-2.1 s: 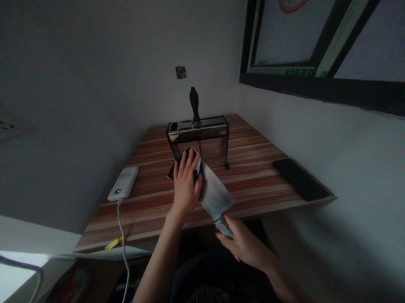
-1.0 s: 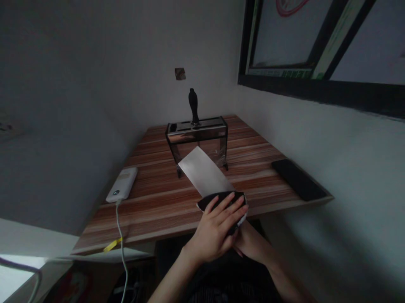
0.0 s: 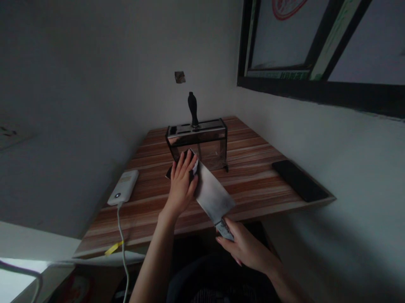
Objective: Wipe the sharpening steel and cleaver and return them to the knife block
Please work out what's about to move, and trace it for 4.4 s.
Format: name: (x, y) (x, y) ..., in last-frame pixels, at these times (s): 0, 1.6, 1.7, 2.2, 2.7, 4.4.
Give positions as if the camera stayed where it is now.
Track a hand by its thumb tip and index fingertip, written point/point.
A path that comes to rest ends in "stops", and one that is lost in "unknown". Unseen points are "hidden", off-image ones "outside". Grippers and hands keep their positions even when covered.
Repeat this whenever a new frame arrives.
steel cleaver: (213, 194) (208, 187) (206, 186) (214, 197) (213, 194) (209, 182)
black and white wiping cloth: (183, 167) (221, 212) (220, 209) (194, 182) (186, 167) (221, 203)
left hand: (196, 175)/(197, 156) (232, 235)/(247, 216) (231, 233)/(245, 212) (209, 195)/(214, 175) (198, 171)/(200, 153) (234, 224)/(246, 204)
right hand: (217, 239)/(218, 235) (219, 244)/(215, 230) (218, 242)/(215, 229) (215, 243)/(212, 233) (217, 241)/(218, 237) (220, 236)/(216, 227)

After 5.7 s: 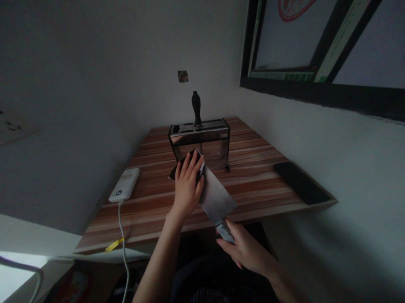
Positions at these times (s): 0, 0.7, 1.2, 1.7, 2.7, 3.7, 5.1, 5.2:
steel cleaver: (215, 194) (212, 184) (209, 179) (220, 196) (220, 198) (213, 182) (220, 197) (212, 183)
black and white wiping cloth: (187, 168) (225, 207) (217, 195) (198, 173) (200, 177) (226, 206) (199, 175) (209, 184)
left hand: (200, 176)/(204, 157) (236, 229)/(252, 209) (231, 215)/(242, 195) (212, 183)/(218, 166) (215, 189)/(221, 171) (237, 228)/(252, 209) (212, 188)/(218, 169) (222, 199)/(230, 179)
right hand: (217, 240)/(217, 237) (222, 239)/(216, 225) (219, 238)/(217, 232) (220, 238)/(219, 234) (218, 239)/(219, 236) (223, 237)/(221, 231) (219, 238)/(219, 235) (221, 236)/(219, 231)

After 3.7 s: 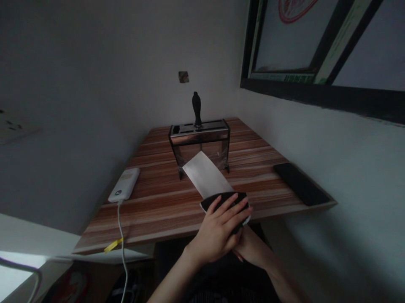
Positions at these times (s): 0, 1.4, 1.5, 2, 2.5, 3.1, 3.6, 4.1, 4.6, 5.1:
steel cleaver: (213, 183) (220, 198) (212, 184) (215, 185) (210, 178) (217, 196) (218, 197) (212, 176) (214, 177) (234, 185)
black and white wiping cloth: (225, 207) (199, 176) (208, 184) (228, 208) (222, 199) (191, 167) (194, 172) (221, 195) (225, 199) (195, 180)
left hand: (237, 229)/(252, 210) (212, 189)/(218, 170) (222, 199)/(230, 180) (240, 234)/(254, 214) (234, 221)/(248, 202) (204, 176)/(208, 156) (208, 180)/(212, 161) (235, 216)/(247, 195) (223, 211)/(229, 194) (196, 188)/(199, 175)
right hand: (223, 238)/(220, 232) (219, 239)/(218, 236) (220, 237)/(218, 232) (224, 240)/(223, 237) (223, 235)/(219, 228) (220, 240)/(221, 238) (219, 241)/(219, 236) (221, 239)/(223, 235) (218, 231)/(216, 221) (233, 224)/(234, 212)

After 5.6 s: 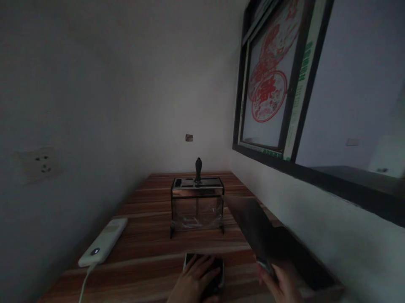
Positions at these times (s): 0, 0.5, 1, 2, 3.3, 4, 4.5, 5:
steel cleaver: (252, 227) (242, 166) (227, 147) (219, 152) (213, 165) (209, 186) (207, 194) (208, 195)
left hand: (215, 302)/(223, 270) outside/(222, 264) (164, 212)/(167, 204) (161, 213)/(165, 207) (163, 213)/(167, 209) (164, 214)/(168, 209) stops
right hand: (258, 263)/(255, 258) (262, 186)/(264, 184) (250, 151)/(255, 148) (217, 123)/(231, 125) (211, 148)/(218, 146) (220, 171)/(213, 167) (219, 176)/(211, 172) unknown

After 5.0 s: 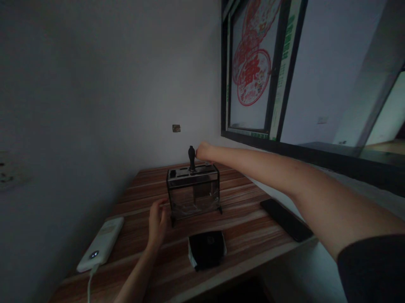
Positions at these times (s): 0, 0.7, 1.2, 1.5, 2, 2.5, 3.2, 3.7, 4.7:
steel cleaver: (203, 182) (204, 184) (205, 182) (205, 181) (205, 181) (205, 181) (205, 181) (218, 172) (237, 172)
clear knife block with sharpening steel: (194, 191) (194, 191) (194, 191) (194, 191) (194, 191) (195, 190) (195, 189) (209, 184) (229, 182)
left hand: (165, 207)/(167, 201) (164, 207)/(166, 200) (164, 206)/(166, 200) (163, 205)/(164, 199) (169, 192)/(164, 181) (174, 197)/(175, 181) (174, 195)/(174, 181) (191, 189)/(189, 176) (212, 185)/(208, 172)

